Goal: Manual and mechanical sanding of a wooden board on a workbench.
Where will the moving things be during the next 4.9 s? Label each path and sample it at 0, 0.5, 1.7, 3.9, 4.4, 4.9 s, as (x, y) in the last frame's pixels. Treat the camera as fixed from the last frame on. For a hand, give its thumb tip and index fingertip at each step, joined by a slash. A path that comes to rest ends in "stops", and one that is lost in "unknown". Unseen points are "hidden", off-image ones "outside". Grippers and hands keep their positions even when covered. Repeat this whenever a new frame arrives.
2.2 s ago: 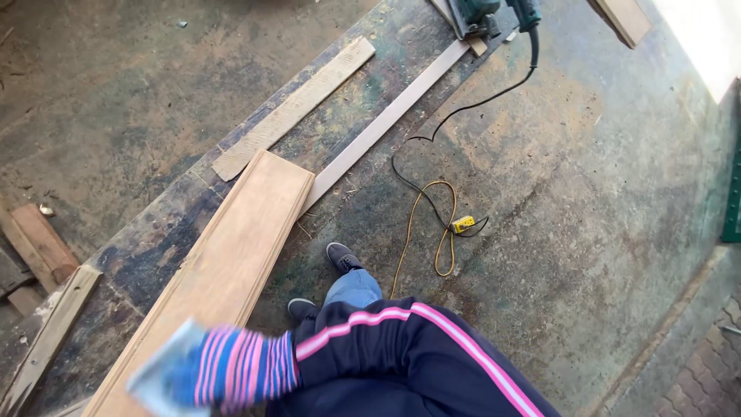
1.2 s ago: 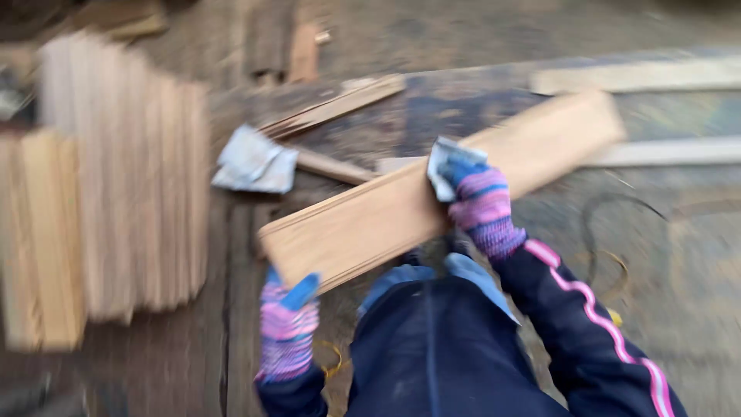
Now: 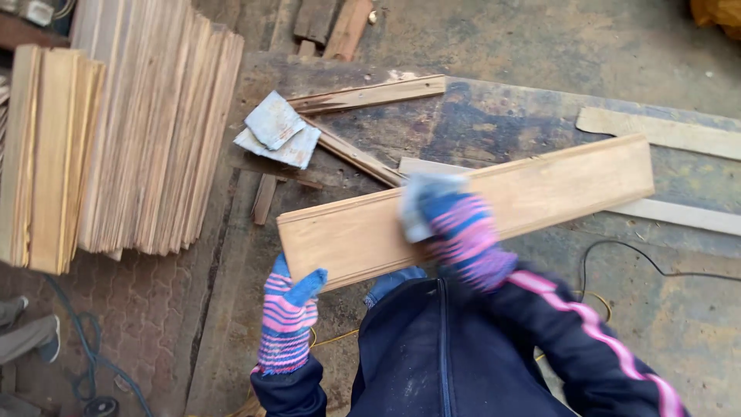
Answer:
pale grooved wooden board: (475, 208) (473, 210) (482, 204) hidden hidden (394, 234)
folded blue-gray sandpaper: (426, 203) (404, 214) (322, 228) (551, 152) (603, 141) (609, 139)
right hand: (433, 228)/(425, 205) (412, 246)/(398, 211) (340, 241)/(332, 232) (542, 170)/(543, 154) (592, 155)/(593, 139) (601, 160)/(596, 144)

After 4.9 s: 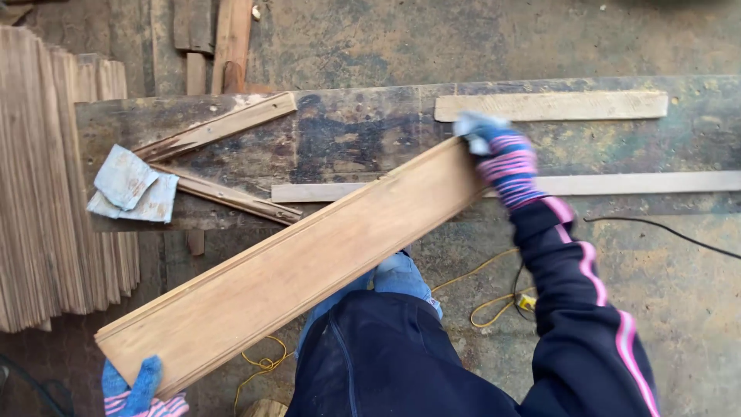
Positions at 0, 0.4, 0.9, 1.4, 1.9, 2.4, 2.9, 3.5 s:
pale grooved wooden board: (301, 264) (346, 225) (322, 245) (283, 253) (302, 240) (326, 241) (349, 214) (357, 219)
folded blue-gray sandpaper: (478, 131) (364, 191) (158, 326) (190, 343) (194, 348) (398, 216) (329, 264) (274, 288)
left hand: (158, 370)/(136, 349) (198, 337)/(160, 307) (192, 358)/(178, 316) (80, 372)/(154, 300) (46, 389)/(145, 304) (167, 333)/(162, 312) (169, 322)/(161, 302) (181, 316)/(172, 295)
right hand: (476, 154)/(467, 138) (379, 221)/(354, 201) (196, 334)/(163, 327) (215, 349)/(192, 337) (213, 364)/(199, 345) (376, 242)/(373, 227) (338, 286)/(322, 272) (304, 300)/(290, 290)

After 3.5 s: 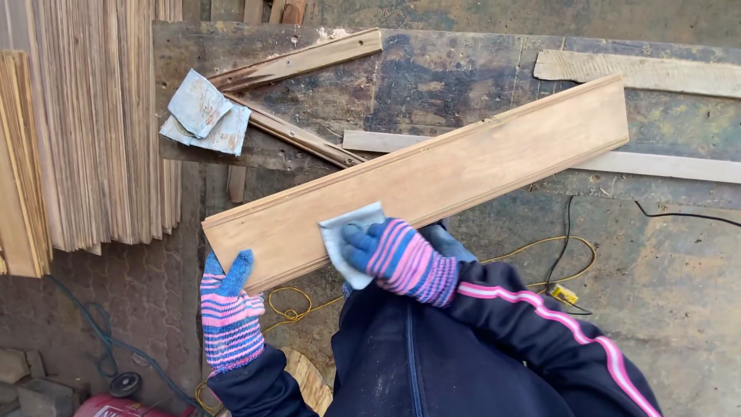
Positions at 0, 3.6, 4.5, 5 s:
pale grooved wooden board: (428, 182) (348, 271) outside outside
folded blue-gray sandpaper: (351, 240) hidden (176, 239) (197, 204)
left hand: (248, 257)/(235, 236) (295, 358)/(295, 315) (125, 373)/(141, 356) (75, 314)/(87, 303)

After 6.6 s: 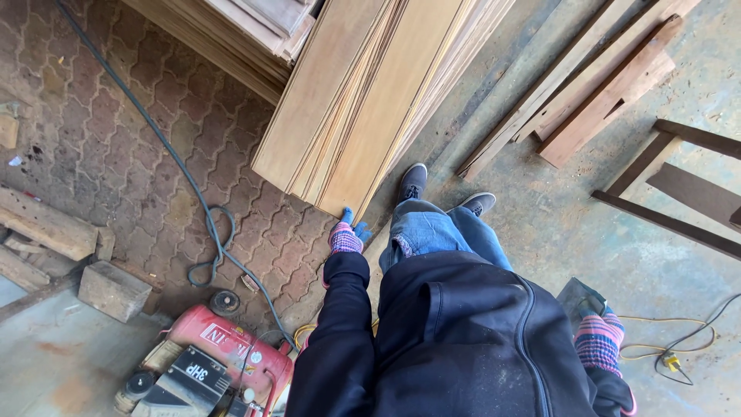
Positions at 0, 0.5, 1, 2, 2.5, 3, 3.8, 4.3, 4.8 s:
yellowish grooved wooden board: (394, 98) (412, 98) (407, 101) outside outside outside outside outside outside
folded blue-gray sandpaper: (581, 301) (573, 309) (558, 310) (525, 388) (600, 415) outside outside outside outside
left hand: (347, 209)/(351, 221) (347, 215)/(356, 217) (380, 225)/(384, 213) (643, 283)/(646, 259) outside/(740, 336) (740, 342)/(739, 336) outside outside outside
right hand: (581, 298)/(582, 285) (575, 310)/(576, 301) (563, 314)/(563, 301) (530, 391)/(535, 390) outside outside outside outside outside

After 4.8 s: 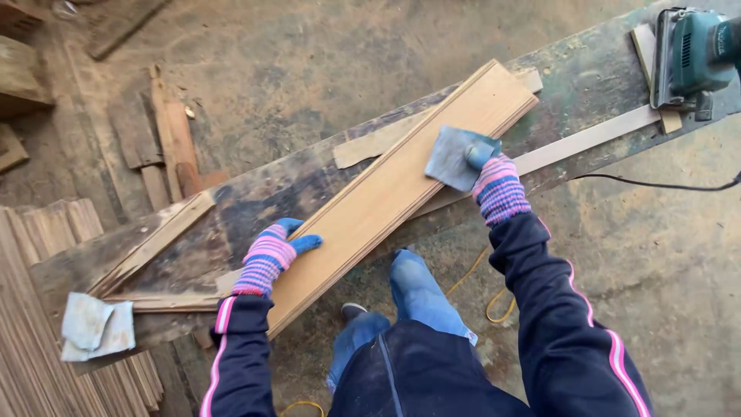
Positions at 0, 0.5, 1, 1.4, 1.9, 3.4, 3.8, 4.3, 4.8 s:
yellowish grooved wooden board: (388, 191) (389, 170) (394, 173) (392, 174) (398, 170) stops
folded blue-gray sandpaper: (459, 159) (508, 101) (462, 109) (405, 148) (420, 149) (438, 125) (411, 161) (414, 170) (432, 156)
left hand: (319, 241)/(301, 225) (364, 193)/(333, 157) (363, 189)/(341, 156) (363, 187)/(341, 155) (367, 186)/(343, 153) (366, 187)/(341, 153) (368, 184)/(343, 152) stops
right hand: (481, 171)/(482, 153) (505, 122)/(507, 97) (452, 131)/(448, 117) (411, 155)/(407, 134) (422, 159)/(416, 145) (427, 141)/(425, 140) (422, 162)/(416, 156) (417, 168)/(415, 158) (428, 154)/(428, 153)

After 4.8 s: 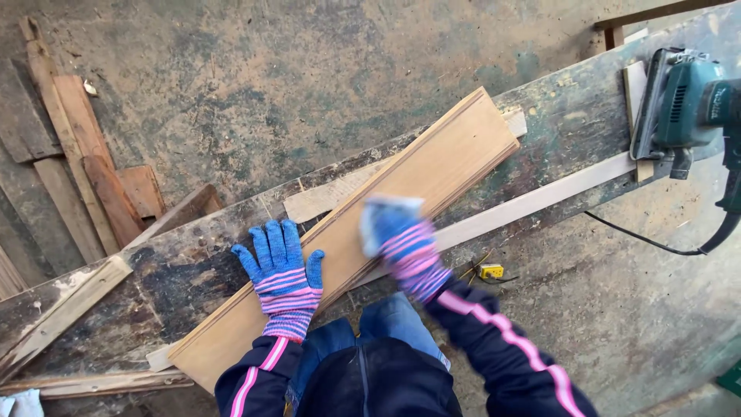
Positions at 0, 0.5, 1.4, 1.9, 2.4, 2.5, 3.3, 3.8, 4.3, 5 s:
yellowish grooved wooden board: (353, 234) (349, 244) (350, 238) (348, 239) (343, 240) (345, 239) (344, 240) (340, 245) (338, 241) (344, 230)
folded blue-gray sandpaper: (388, 224) (382, 210) (341, 235) (340, 241) (340, 236) (397, 178) (400, 210) (431, 195) (464, 170) (364, 255)
left hand: (321, 253)/(285, 220) (320, 257)/(287, 224) (319, 254)/(285, 222) (315, 254)/(285, 223) (313, 254)/(282, 223) (313, 256)/(282, 224) (279, 293)/(229, 268) (279, 293)/(234, 267) stops
right hand: (384, 221)/(384, 218) (386, 218)/(377, 201) (362, 232)/(357, 212) (347, 250)/(341, 232) (351, 235)/(348, 212) (394, 195)/(388, 173) (387, 229)/(385, 212) (417, 208)/(416, 194) (443, 180)/(446, 178) (366, 253)/(366, 243)

